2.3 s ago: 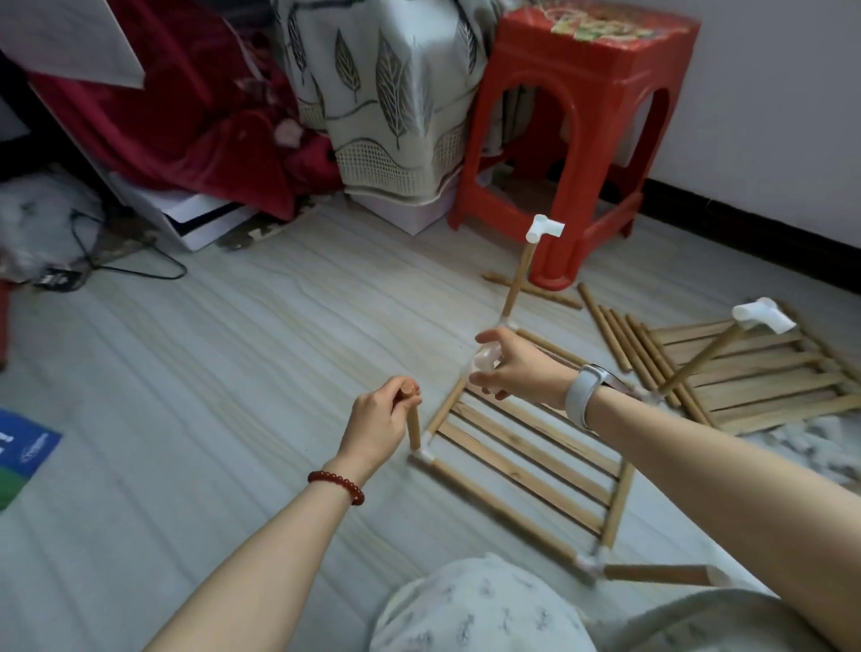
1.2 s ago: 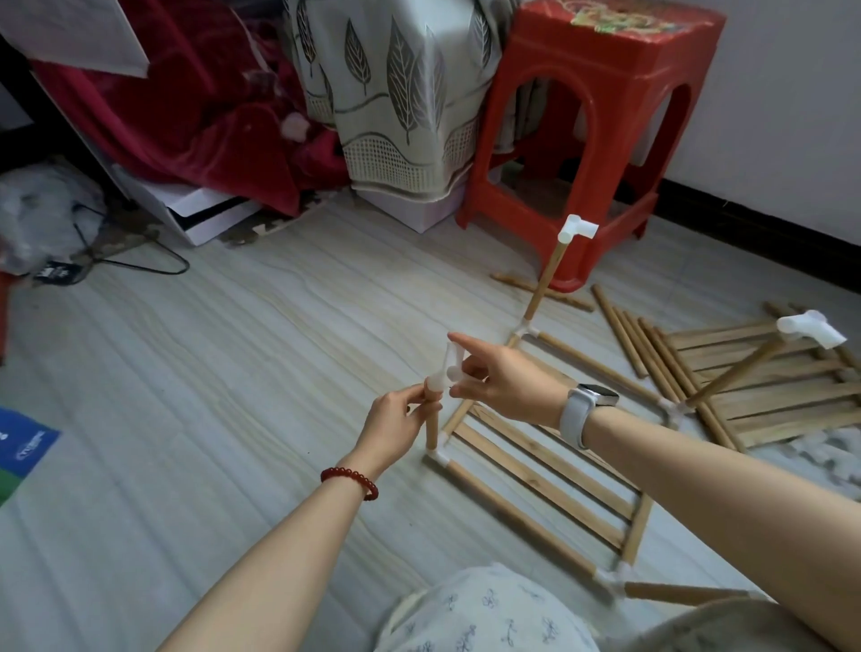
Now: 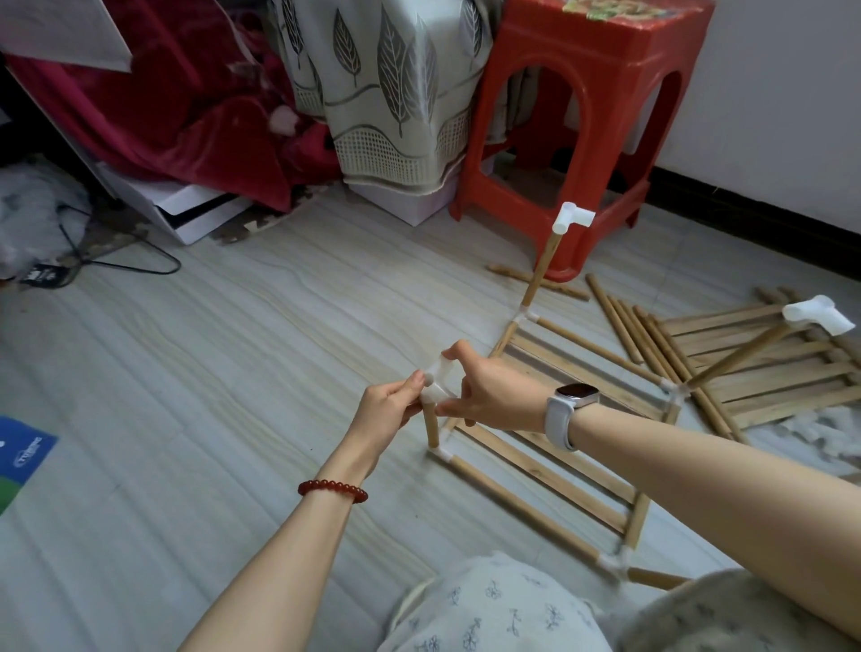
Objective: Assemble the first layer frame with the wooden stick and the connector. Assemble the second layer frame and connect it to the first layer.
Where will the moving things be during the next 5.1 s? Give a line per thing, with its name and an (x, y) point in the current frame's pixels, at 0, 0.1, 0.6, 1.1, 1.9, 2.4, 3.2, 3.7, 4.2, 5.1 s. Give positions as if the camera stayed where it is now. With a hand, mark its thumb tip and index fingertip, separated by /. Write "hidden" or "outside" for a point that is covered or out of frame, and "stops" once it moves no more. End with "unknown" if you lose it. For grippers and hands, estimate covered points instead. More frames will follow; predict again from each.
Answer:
white plastic corner connector: (437, 382) (439, 381) (440, 368) (469, 388) (477, 412) (469, 397) stops
slatted wooden shelf panel: (753, 363) (753, 363) (753, 363) (753, 363) (753, 363) (753, 363) (773, 363) outside outside (761, 150)
left hand: (421, 373)/(435, 379) (422, 372)/(436, 376) (445, 360)/(436, 347) (493, 385)/(446, 357) (490, 398)/(462, 376) (725, 356)/(715, 300) (663, 361)/(660, 339) (807, 291)/(812, 267) outside (860, 232)/outside
right hand: (432, 404)/(440, 358) (434, 402)/(442, 355) (607, 382)/(595, 365) (762, 508)/(769, 551) (778, 485)/(758, 467) (846, 438)/(819, 426) (756, 424)/(764, 424) outside outside outside

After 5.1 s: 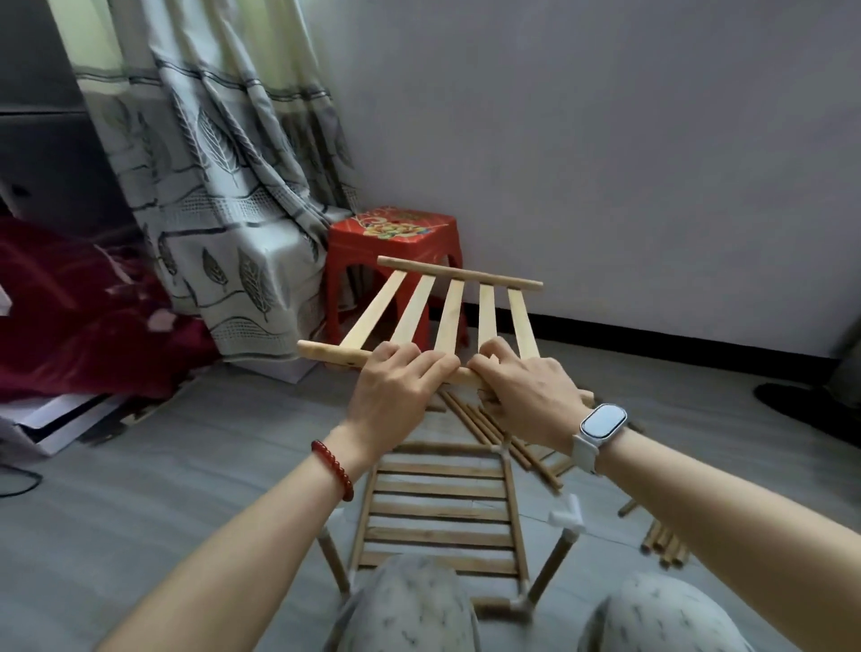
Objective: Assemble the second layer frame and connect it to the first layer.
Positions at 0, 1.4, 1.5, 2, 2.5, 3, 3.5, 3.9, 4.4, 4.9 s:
white plastic corner connector: (321, 509) (321, 509) (321, 509) (321, 509) (321, 509) (321, 509) (328, 509) (333, 508) (329, 521) (342, 528)
slatted wooden shelf panel: (451, 316) (427, 412) (428, 413) (437, 420) (422, 370) (405, 380) (401, 385) (441, 419) (445, 427) (446, 436)
left hand: (438, 365)/(450, 358) (324, 470)/(338, 489) (319, 469)/(334, 488) (320, 463)/(327, 481) (356, 374)/(372, 381) (400, 414)/(383, 397) (387, 419)/(389, 402) (340, 495)/(341, 492) (331, 505)/(341, 512) (334, 488)/(340, 492)
right hand: (479, 388)/(474, 368) (435, 497)/(417, 480) (425, 494)/(404, 478) (417, 518)/(414, 491) (457, 465)/(453, 454) (436, 430)/(433, 406) (435, 436)/(415, 393) (469, 468)/(447, 430) (475, 479)/(450, 441) (479, 480)/(452, 449)

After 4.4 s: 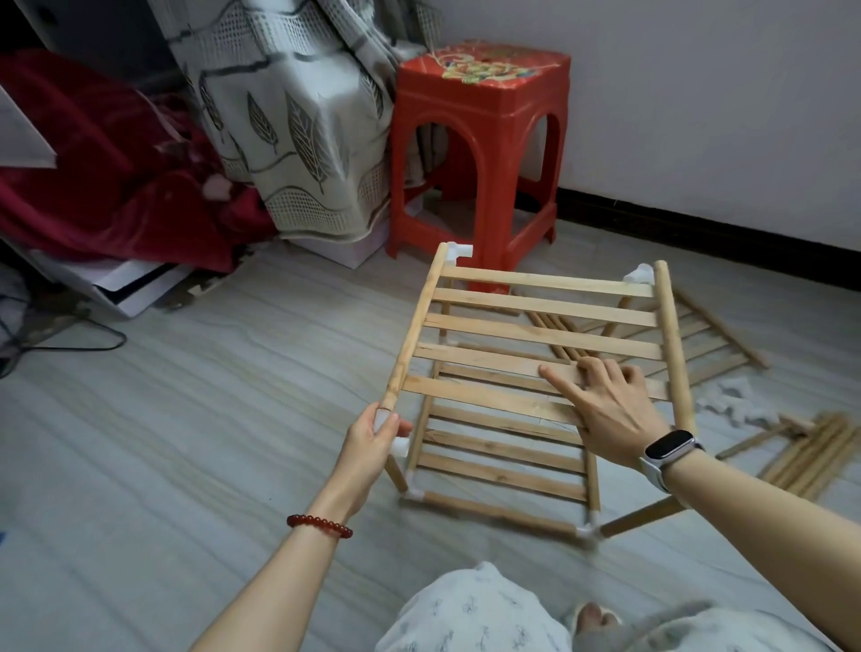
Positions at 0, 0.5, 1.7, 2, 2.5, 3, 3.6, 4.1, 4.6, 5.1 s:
white plastic corner connector: (391, 432) (407, 439) (460, 476) (461, 480) (472, 485) (474, 478) (483, 468) stops
slatted wooden shelf panel: (538, 343) (537, 353) (554, 362) (548, 361) (524, 395) (493, 400) (478, 399) (494, 390) (531, 369) (530, 369)
left hand: (394, 413)/(406, 423) (398, 395)/(405, 398) (457, 428)/(456, 418) (440, 430)/(450, 415) (442, 431)/(460, 422) (437, 426)/(447, 415) (537, 476)/(521, 472) (568, 446)/(555, 447) (613, 426)/(607, 423) (615, 430)/(612, 425)
right hand: (569, 409)/(543, 360) (571, 409)/(542, 368) (608, 405)/(573, 369) (608, 416)/(598, 361) (691, 407)/(689, 417) (718, 422)/(695, 429) (731, 415)/(710, 441) (747, 426)/(699, 451) (739, 439)/(677, 467) (735, 429)/(695, 480)

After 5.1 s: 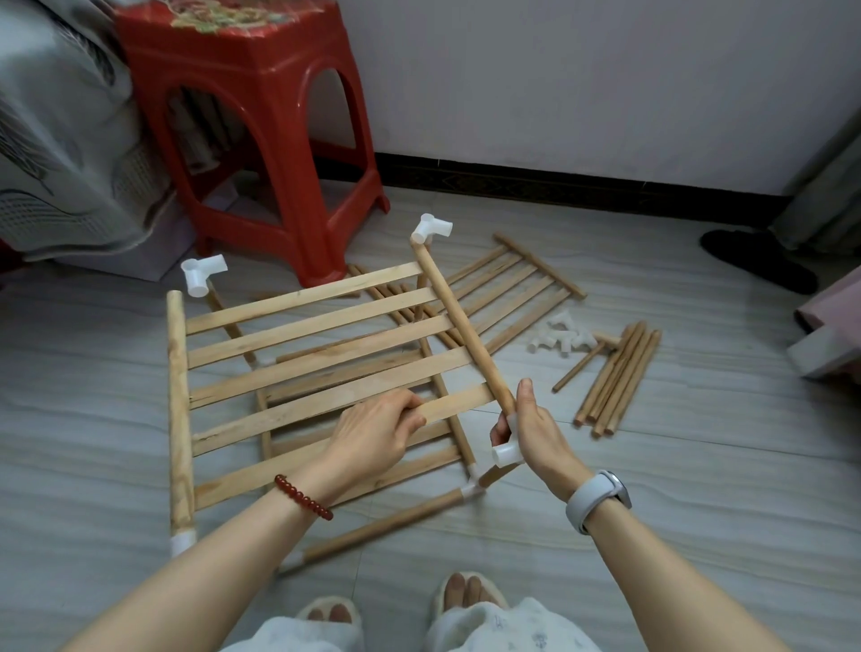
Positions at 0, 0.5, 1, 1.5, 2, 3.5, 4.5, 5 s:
white plastic corner connector: (183, 543) (183, 543) (183, 543) (183, 543) (233, 548) (528, 452) stops
wooden rack base with upright posts: (361, 430) (361, 430) (361, 430) (361, 430) (359, 449) (380, 445) stops
slatted wooden shelf panel: (323, 366) (321, 368) (321, 367) (320, 368) (335, 353) (343, 355) (344, 366) (354, 384)
left hand: (422, 407)/(422, 401) (448, 441)/(421, 405) (500, 456)/(459, 376) (501, 460)/(463, 392) (378, 367)/(375, 349) (143, 445)/(149, 461) (166, 443)/(173, 457) (207, 309)/(203, 307)
right hand: (525, 375)/(499, 436) (507, 377)/(486, 399) (505, 365)/(471, 372) (506, 378)/(474, 382) (480, 343)/(485, 349) (291, 469)/(259, 467) (297, 482)/(261, 479) (284, 328)/(269, 316)

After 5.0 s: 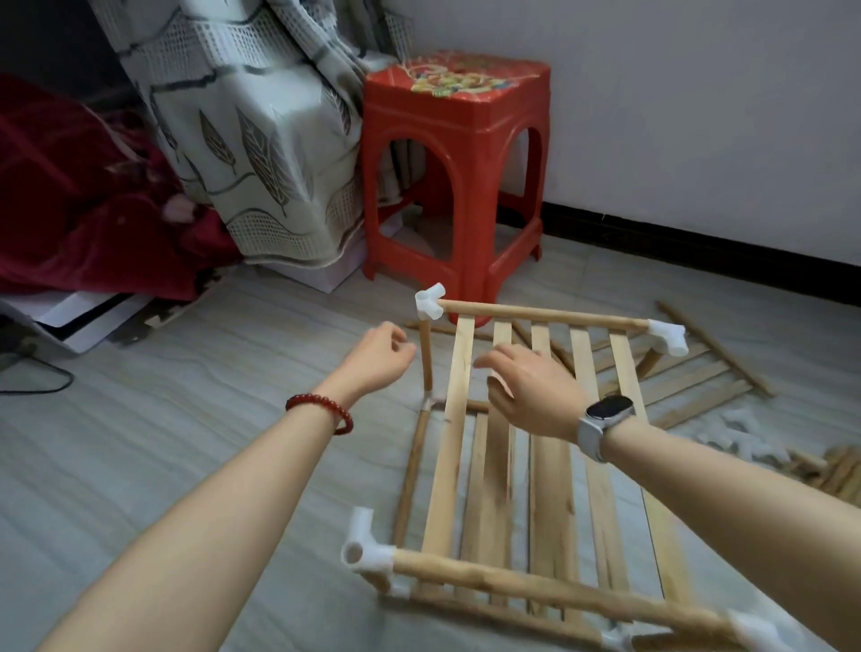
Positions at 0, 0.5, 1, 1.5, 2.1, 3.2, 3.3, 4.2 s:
white plastic corner connector: (760, 629) (760, 629) (760, 629) (760, 629) (760, 629) (760, 629) (760, 629) (708, 588)
wooden rack base with upright posts: (518, 518) (518, 518) (518, 518) (518, 518) (518, 518) (518, 518) (518, 518) (500, 482)
slatted wooden shelf panel: (545, 450) (545, 414) (546, 417) (548, 420) (547, 405) (547, 405) (547, 405) (536, 438)
round wooden stick: (839, 507) (839, 507) (839, 507) (839, 507) (839, 507) (831, 529) (823, 524) (850, 412)
left hand: (413, 342)/(404, 337) (435, 290)/(440, 290) (430, 297)/(439, 292) (431, 305)/(448, 304) (526, 315)/(524, 287) (696, 357)/(685, 320) (701, 357)/(690, 329) (751, 625)/(704, 566)
right hand: (485, 378)/(469, 361) (473, 300)/(471, 298) (473, 300)/(467, 295) (470, 305)/(464, 301) (600, 335)/(581, 328) (812, 541)/(835, 555) (819, 533)/(838, 545) outside

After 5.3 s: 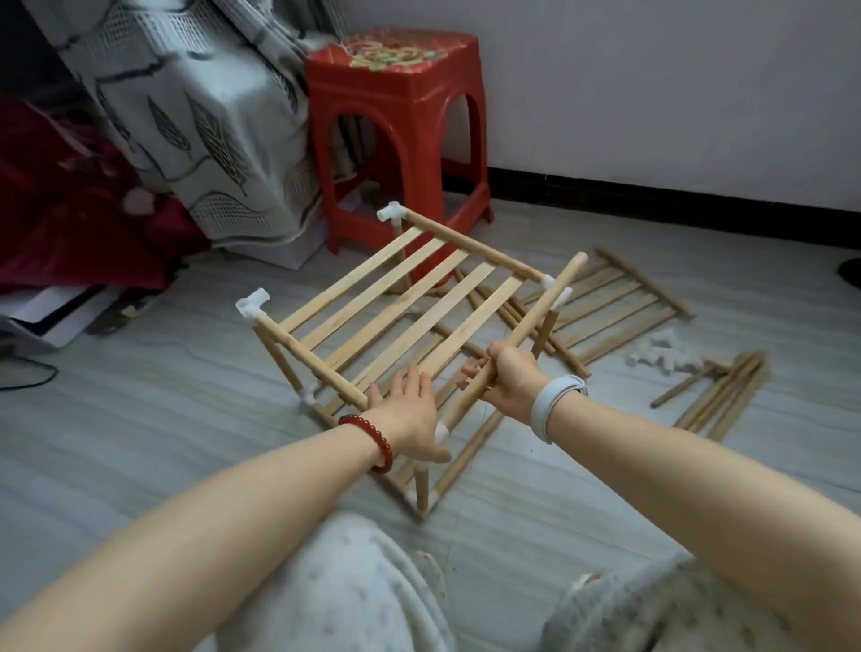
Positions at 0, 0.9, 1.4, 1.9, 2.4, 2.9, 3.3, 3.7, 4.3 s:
white plastic corner connector: (439, 434) (375, 409) (335, 392) stops
wooden rack base with upright posts: (410, 390) (413, 384) (413, 384) (413, 384) (409, 363) (411, 350) stops
slatted wooden shelf panel: (404, 316) (403, 310) (403, 310) (403, 310) (392, 295) (378, 294) stops
round wooden stick: (514, 341) (503, 369) (507, 356) (477, 371) (442, 370) stops
left hand: (448, 447)/(424, 363) (442, 405)/(439, 421) (510, 330)/(503, 320) (531, 347)/(528, 341) (495, 356)/(499, 344) (504, 295)/(522, 271) (495, 289)/(509, 280) (509, 287)/(512, 271) (520, 329)/(509, 338)
right hand: (487, 349)/(480, 353) (481, 373)/(457, 391) (569, 311)/(570, 319) (532, 303)/(538, 284) (512, 321)/(521, 305) (513, 306)/(518, 319) (520, 306)/(525, 321) (526, 299)/(527, 317) (529, 291)/(525, 314)

